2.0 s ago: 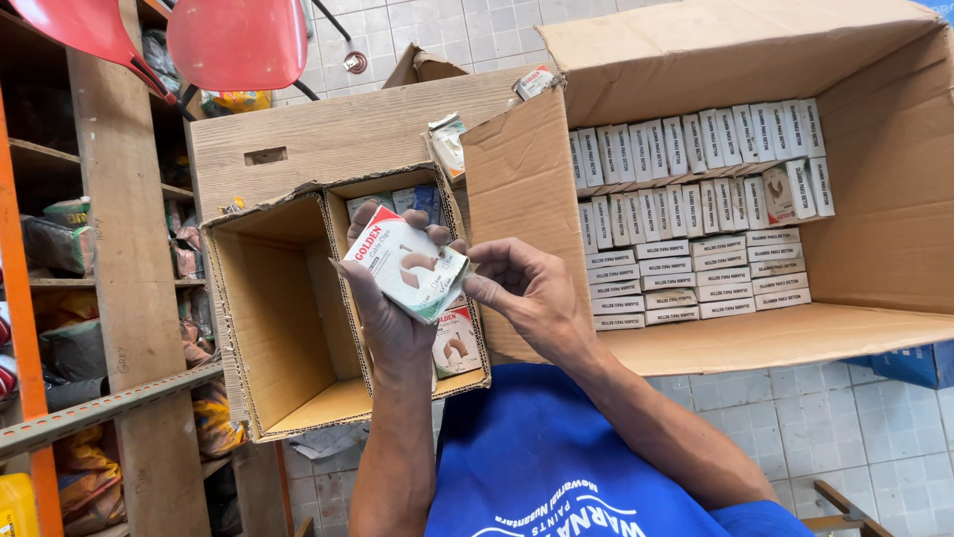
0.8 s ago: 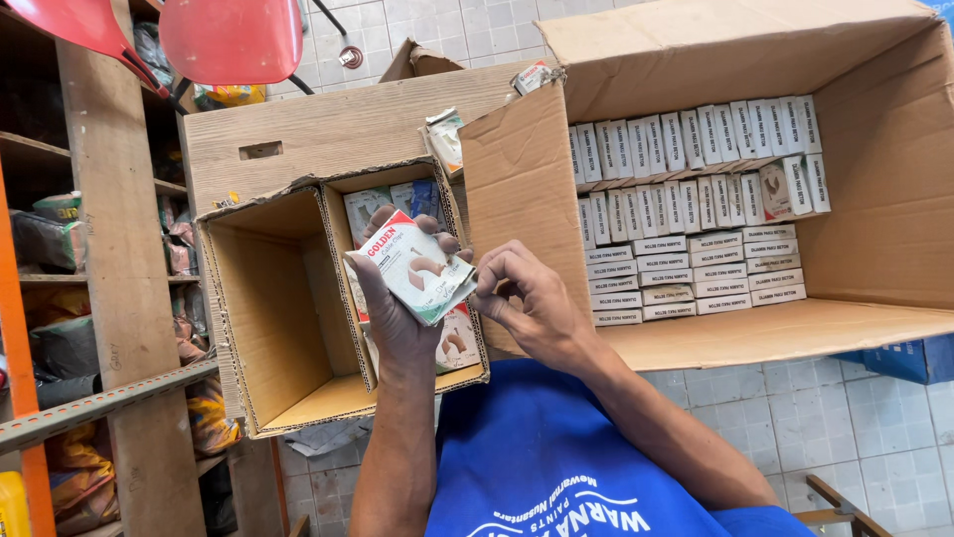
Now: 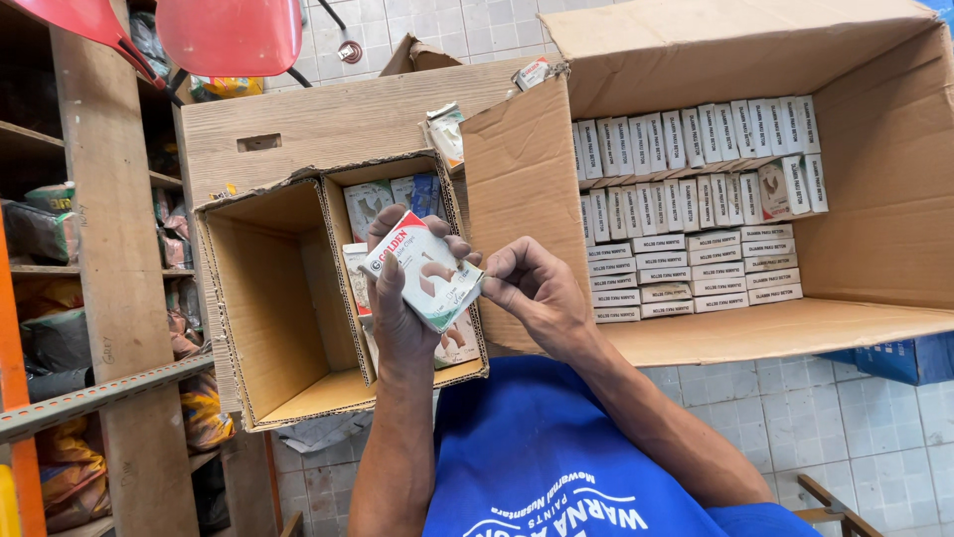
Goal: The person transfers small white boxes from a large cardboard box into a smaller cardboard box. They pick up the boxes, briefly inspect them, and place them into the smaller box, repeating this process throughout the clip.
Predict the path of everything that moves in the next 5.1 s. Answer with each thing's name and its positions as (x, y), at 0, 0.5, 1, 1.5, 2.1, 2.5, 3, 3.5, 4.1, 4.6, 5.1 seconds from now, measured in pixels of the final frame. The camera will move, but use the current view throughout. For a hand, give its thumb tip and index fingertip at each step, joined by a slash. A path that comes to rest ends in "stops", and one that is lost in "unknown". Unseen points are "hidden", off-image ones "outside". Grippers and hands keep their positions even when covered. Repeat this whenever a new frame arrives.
white Golden nail box with worn corner: (423, 272) (427, 273) (424, 268) (461, 243) (641, 198) (767, 201) (755, 228) (762, 200) (769, 193) (790, 183) (765, 195)
white nail box with open flap: (356, 276) (356, 276) (356, 276) (356, 276) (356, 276) (356, 276) (356, 276) (356, 276) (356, 276) (356, 276) (391, 275)
left hand: (391, 266)/(399, 220) (412, 287)/(394, 225) (413, 271)/(394, 216) (450, 240)/(413, 210) (644, 212)/(602, 154) (781, 210)/(756, 200) (801, 220)/(744, 211) (784, 195)/(749, 191) (787, 188)/(768, 194) (828, 196)/(802, 212) (402, 295)/(391, 249)
right hand: (484, 291)/(497, 282) (491, 285)/(517, 267) (485, 291)/(509, 275) (498, 279)/(500, 245) (652, 258)/(674, 234) (756, 253)/(769, 235) (766, 263)/(783, 246) (773, 236)/(773, 220) (781, 217)/(789, 209) (800, 222)/(803, 188) (539, 263)/(521, 226)

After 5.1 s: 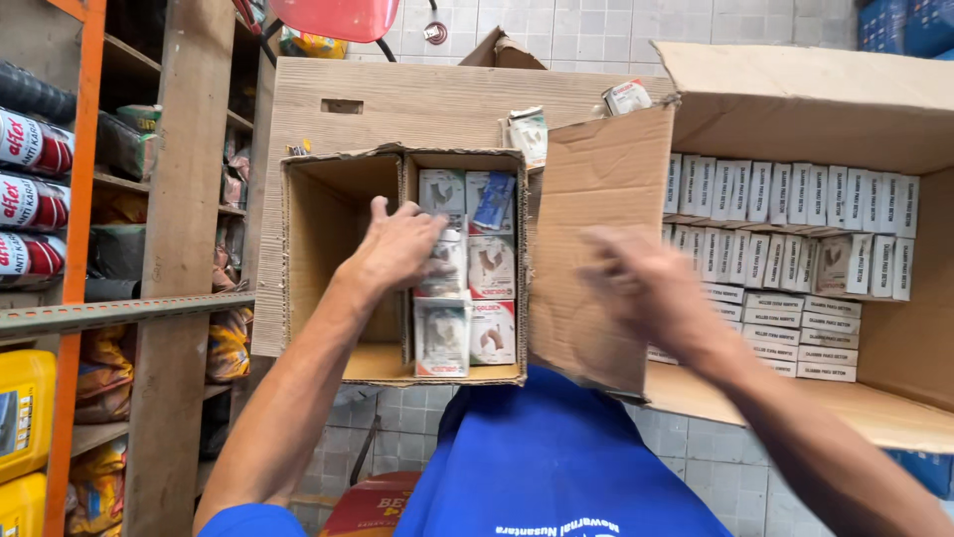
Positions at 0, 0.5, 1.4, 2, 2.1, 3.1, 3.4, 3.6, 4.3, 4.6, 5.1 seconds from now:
white nail box with open flap: (441, 260) (440, 250) (343, 232) (308, 261) (305, 264) (317, 271) (374, 243) (395, 240) hidden hidden hidden
pair of white and orange nail boxes: hidden (448, 230) (388, 219) (371, 251) (376, 253) (456, 267) (504, 264) (514, 266) (573, 269) (591, 269) (599, 274)
left hand: (447, 282)/(446, 235) (453, 275)/(449, 241) (371, 244)/(342, 203) (309, 261)/(301, 235) (312, 263)/(293, 241) (297, 264)/(302, 237) (397, 242)/(370, 231) (404, 266)/(385, 247) (539, 315)/(580, 296) (554, 305)/(593, 290) (564, 308)/(596, 303)
right hand: (596, 283)/(587, 242) (440, 291)/(469, 212) (363, 268)/(409, 195) (351, 307)/(399, 202) (358, 312)/(408, 212) (452, 280)/(478, 211) (525, 273)/(503, 206) (528, 261)/(514, 234) (566, 237)/(555, 238) (579, 237)/(572, 243) (585, 242)/(574, 250)

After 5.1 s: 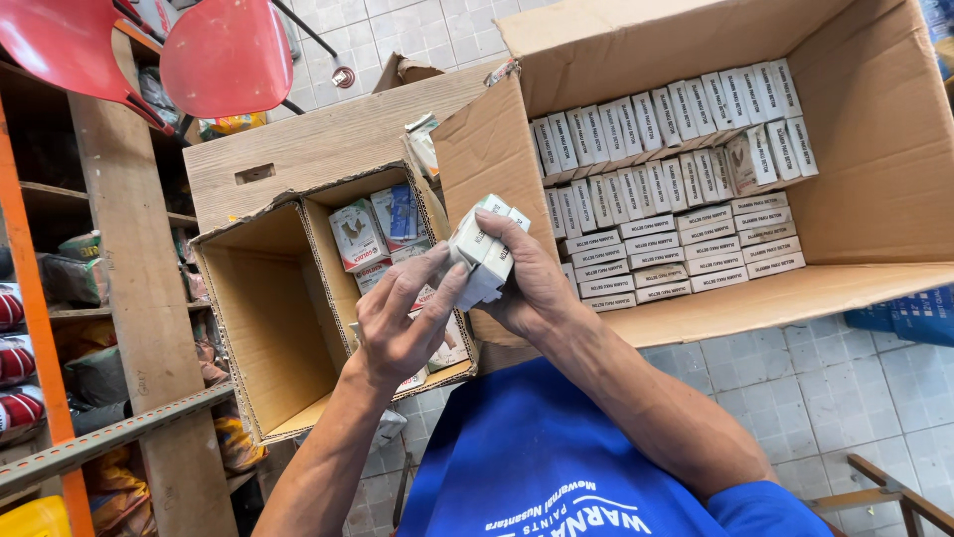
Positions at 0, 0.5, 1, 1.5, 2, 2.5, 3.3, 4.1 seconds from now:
pair of white and orange nail boxes: (486, 251) (489, 262) (494, 244) (369, 208) (321, 234) (371, 242) (658, 166) (715, 179)
left hand: (454, 292)/(473, 277) (468, 289)/(488, 267) (489, 303)/(450, 224) (268, 274)/(296, 196) (283, 228)/(308, 198) (324, 242)/(333, 189) (701, 158)/(626, 159) (743, 168)/(697, 176)
right hand: (472, 225)/(471, 235) (469, 228)/(458, 242) (489, 217)/(476, 228) (344, 251)/(364, 146) (391, 185)/(372, 106) (392, 314)/(364, 176) (649, 219)/(696, 142) (720, 248)/(728, 250)

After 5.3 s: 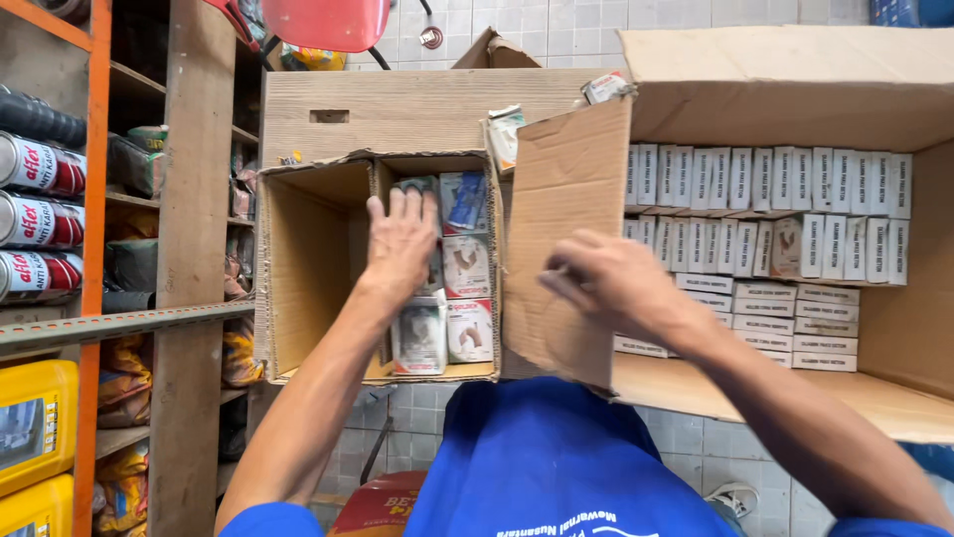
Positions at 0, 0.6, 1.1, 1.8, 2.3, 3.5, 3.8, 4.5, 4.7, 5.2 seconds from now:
white Golden nail box: (423, 265) (384, 194) (270, 213) (330, 237) (588, 233) (765, 241) (777, 242) stops
torn dusty nail box: (419, 336) (419, 336) (419, 336) (419, 336) (419, 336) (419, 336) (419, 336) (362, 318) (285, 306) (288, 333)
left hand: (417, 254)/(427, 205) (400, 242)/(375, 216) (157, 258)/(168, 186) (256, 227)/(302, 166) (563, 182)/(587, 174) (777, 265)/(756, 251) (762, 265)/(700, 288) (360, 311)/(359, 297) (304, 296)/(303, 281) (347, 306)/(350, 281)
right hand: (552, 286)/(556, 281) (424, 223)/(437, 208) (275, 221)/(285, 159) (326, 182)/(318, 159) (554, 300)/(601, 196) (758, 323)/(770, 250) (767, 319)/(792, 240) (515, 343)/(503, 299) (438, 348)/(437, 316) (409, 362)/(419, 337)

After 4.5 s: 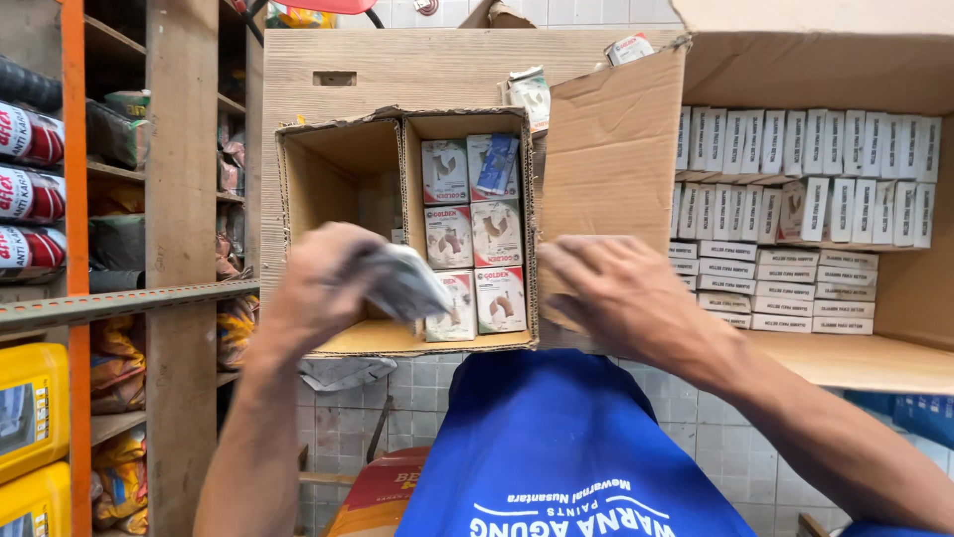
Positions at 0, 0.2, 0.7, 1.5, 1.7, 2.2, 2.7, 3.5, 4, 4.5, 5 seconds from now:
torn dusty nail box: (402, 283) (322, 272) (373, 293) stops
pair of white and red nail boxes: (452, 306) (452, 306) (446, 312) (453, 141) (370, 165) (324, 209) (322, 216) (693, 219) (812, 268) (787, 282) (796, 265)
left hand: (393, 279)/(392, 264) (327, 265)/(325, 249) (370, 276)/(373, 250) (253, 198)/(283, 135) (244, 211)/(277, 138) (258, 202)/(299, 161) (272, 223)/(282, 166) (728, 222)/(677, 145) (850, 317)/(794, 184) (827, 291)/(788, 245) (783, 270)/(769, 264)
right hand: (556, 310)/(545, 265) (468, 318)/(466, 286) (438, 333)/(444, 309) (438, 169)/(501, 100) (385, 238)/(365, 197) (431, 165)/(442, 117) (324, 268)/(330, 196) (658, 309)/(763, 148) (803, 328)/(852, 230) (786, 310)/(797, 256) (845, 296)/(872, 270)

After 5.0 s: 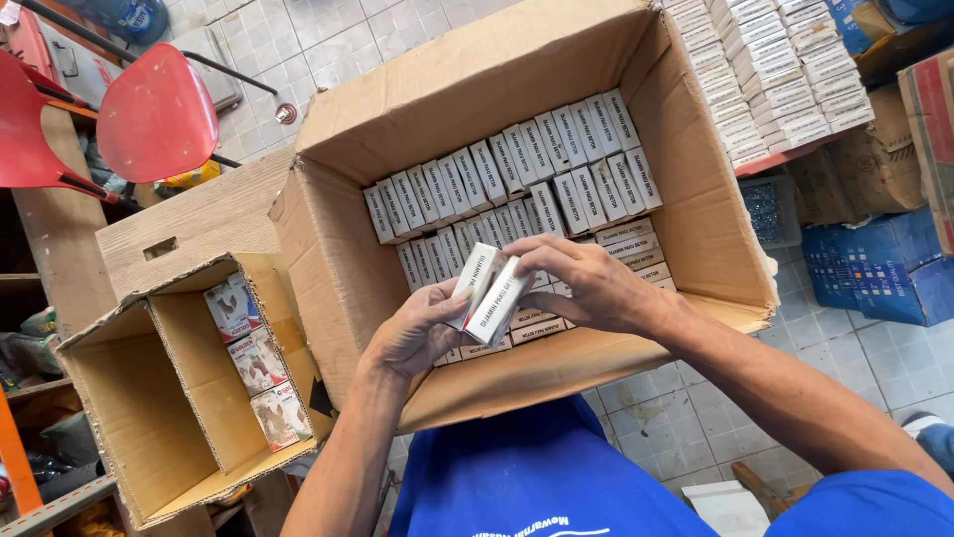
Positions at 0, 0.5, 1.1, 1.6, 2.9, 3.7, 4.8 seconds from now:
pair of white and red nail boxes: (487, 292) (462, 247) (519, 291) (530, 217) (539, 212) stops
left hand: (473, 303)/(492, 288) (481, 266)/(481, 246) (538, 305)/(533, 299) (541, 236)/(539, 260) (293, 301)/(271, 298) (164, 409)/(151, 394) (224, 341)/(279, 356)
right hand: (522, 310)/(519, 284) (494, 304)/(489, 241) (538, 333)/(492, 257) (539, 250)/(523, 204) (300, 343)/(258, 294) (297, 364)/(297, 361) (316, 354)/(312, 355)

